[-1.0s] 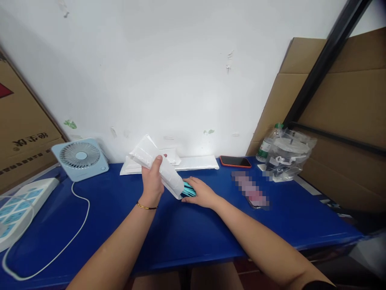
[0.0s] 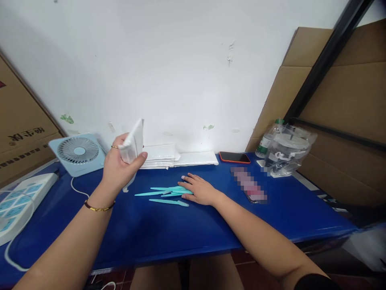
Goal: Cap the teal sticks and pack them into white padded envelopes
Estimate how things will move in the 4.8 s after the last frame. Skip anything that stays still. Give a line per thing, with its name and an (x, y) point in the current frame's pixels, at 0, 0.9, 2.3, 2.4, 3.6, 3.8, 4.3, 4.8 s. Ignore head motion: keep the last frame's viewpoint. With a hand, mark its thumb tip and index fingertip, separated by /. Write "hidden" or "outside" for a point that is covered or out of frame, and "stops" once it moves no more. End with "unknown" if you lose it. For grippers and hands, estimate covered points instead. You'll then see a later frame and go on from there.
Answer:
white padded envelope: (133, 142) (124, 181) stops
bunch of teal sticks: (170, 193) (188, 192) (185, 193) stops
left hand: (145, 155)/(134, 141) (183, 205)/(185, 186) (185, 185)/(181, 186) (188, 189)/(184, 191) (186, 188)/(183, 190) (182, 182)/(179, 185) (187, 191)/(182, 192) (181, 182)/(181, 181)
right hand: (183, 198)/(178, 183) (214, 206)/(199, 180) (202, 186)/(203, 183) (201, 186)/(202, 184) (205, 183)/(205, 183) (205, 181)/(206, 180) (202, 190)/(203, 186) (206, 180)/(208, 179)

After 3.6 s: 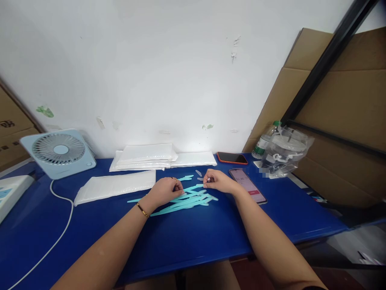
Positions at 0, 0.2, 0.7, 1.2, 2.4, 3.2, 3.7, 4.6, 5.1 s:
left hand: (185, 192)/(181, 194) (181, 186)/(177, 189) (186, 195)/(181, 196) (179, 186)/(179, 184) (176, 184)/(174, 184) (165, 179)/(163, 181) (173, 182)/(171, 184) (175, 187)/(176, 188) (181, 187)/(179, 185)
right hand: (204, 186)/(205, 186) (205, 183)/(205, 183) (202, 194)/(202, 189) (206, 183)/(207, 181) (212, 180)/(212, 181) (198, 188)/(197, 188) (189, 179)/(187, 176) (188, 185)/(186, 183) (196, 188)/(197, 185)

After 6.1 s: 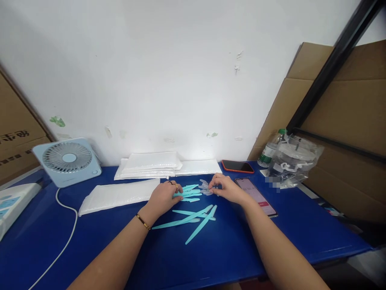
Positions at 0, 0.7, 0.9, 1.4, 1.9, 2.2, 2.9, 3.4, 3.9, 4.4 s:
teal stick: (201, 226) (201, 226) (201, 226) (201, 226) (201, 226) (201, 226) (176, 208) (176, 211) (176, 211) hidden
teal stick: (176, 223) (176, 223) (176, 223) (176, 223) (186, 208) hidden hidden hidden hidden hidden
left hand: (182, 197)/(182, 196) (181, 199)/(179, 197) (188, 213)/(186, 211) (177, 197)/(175, 196) (183, 209)/(182, 211) (184, 202)/(182, 197) (181, 189)/(180, 197) (180, 190)/(178, 194) (184, 193)/(182, 197) (187, 204)/(185, 184)
right hand: (209, 192)/(209, 191) (210, 193)/(211, 191) (213, 208)/(213, 204) (210, 193)/(211, 192) (199, 209)/(200, 209) (210, 199)/(209, 194) (213, 186)/(213, 184) (210, 179)/(208, 182) (204, 183)/(206, 186) (219, 174)/(220, 175)

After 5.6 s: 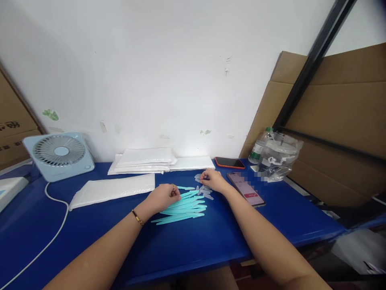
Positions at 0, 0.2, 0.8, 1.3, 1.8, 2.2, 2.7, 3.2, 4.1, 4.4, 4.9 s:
left hand: (181, 197)/(178, 200) (178, 190)/(175, 193) (176, 188)/(174, 191) (180, 197)/(178, 198) (177, 193)/(178, 195) (179, 191)/(179, 193) (181, 197)/(180, 201) (178, 193)/(177, 196) (178, 197)/(177, 200) (175, 194)/(173, 197) (176, 189)/(175, 191)
right hand: (201, 182)/(202, 181) (201, 181)/(201, 181) (196, 184)/(196, 185) (200, 189)/(198, 189) (196, 191)/(194, 189) (194, 189)/(192, 189) (204, 192)/(202, 191) (198, 191)/(197, 191) (209, 202)/(208, 200) (203, 187)/(204, 184) (197, 186)/(201, 183)

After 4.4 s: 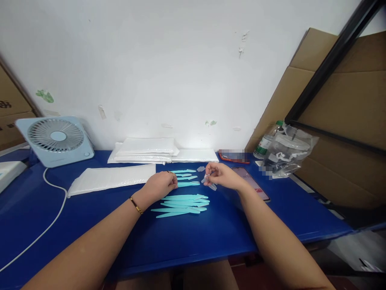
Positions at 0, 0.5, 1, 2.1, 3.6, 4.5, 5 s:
left hand: (177, 185)/(175, 188) (178, 180)/(176, 182) (176, 178)/(174, 180) (180, 177)/(177, 184) (180, 181)/(178, 170) (180, 182)/(177, 184) (181, 181)/(179, 181)
right hand: (206, 179)/(207, 176) (200, 178)/(205, 175) (201, 173)/(206, 172) (207, 176)/(207, 177) (205, 175)/(203, 175) (205, 179)/(204, 180) (198, 179)/(195, 180)

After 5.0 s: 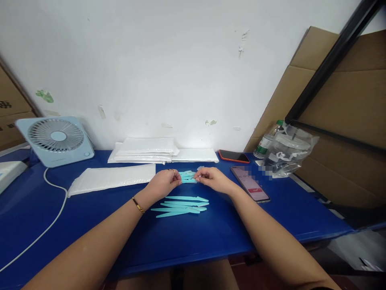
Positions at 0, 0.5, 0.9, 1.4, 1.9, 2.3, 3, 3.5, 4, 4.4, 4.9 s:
bunch of teal sticks: (183, 206) (183, 206) (183, 206) (183, 206) (183, 206) (183, 206) (183, 206) (185, 176) stops
left hand: (181, 181)/(179, 181) (184, 196)/(183, 196) (177, 179)/(175, 181) (178, 179)/(177, 181) (185, 203)/(184, 199) (179, 184)/(178, 189) (176, 172)/(170, 181) (182, 180)/(181, 177) (188, 197)/(183, 198) (183, 178)/(179, 183) (184, 177)/(179, 187)
right hand: (198, 179)/(195, 179) (215, 176)/(214, 176) (208, 179)/(207, 178) (202, 180)/(199, 179) (218, 172)/(218, 172) (212, 175)/(214, 175) (203, 175)/(200, 176) (204, 170)/(200, 169) (210, 177)/(209, 175) (205, 174)/(203, 171) (195, 179)/(192, 180)

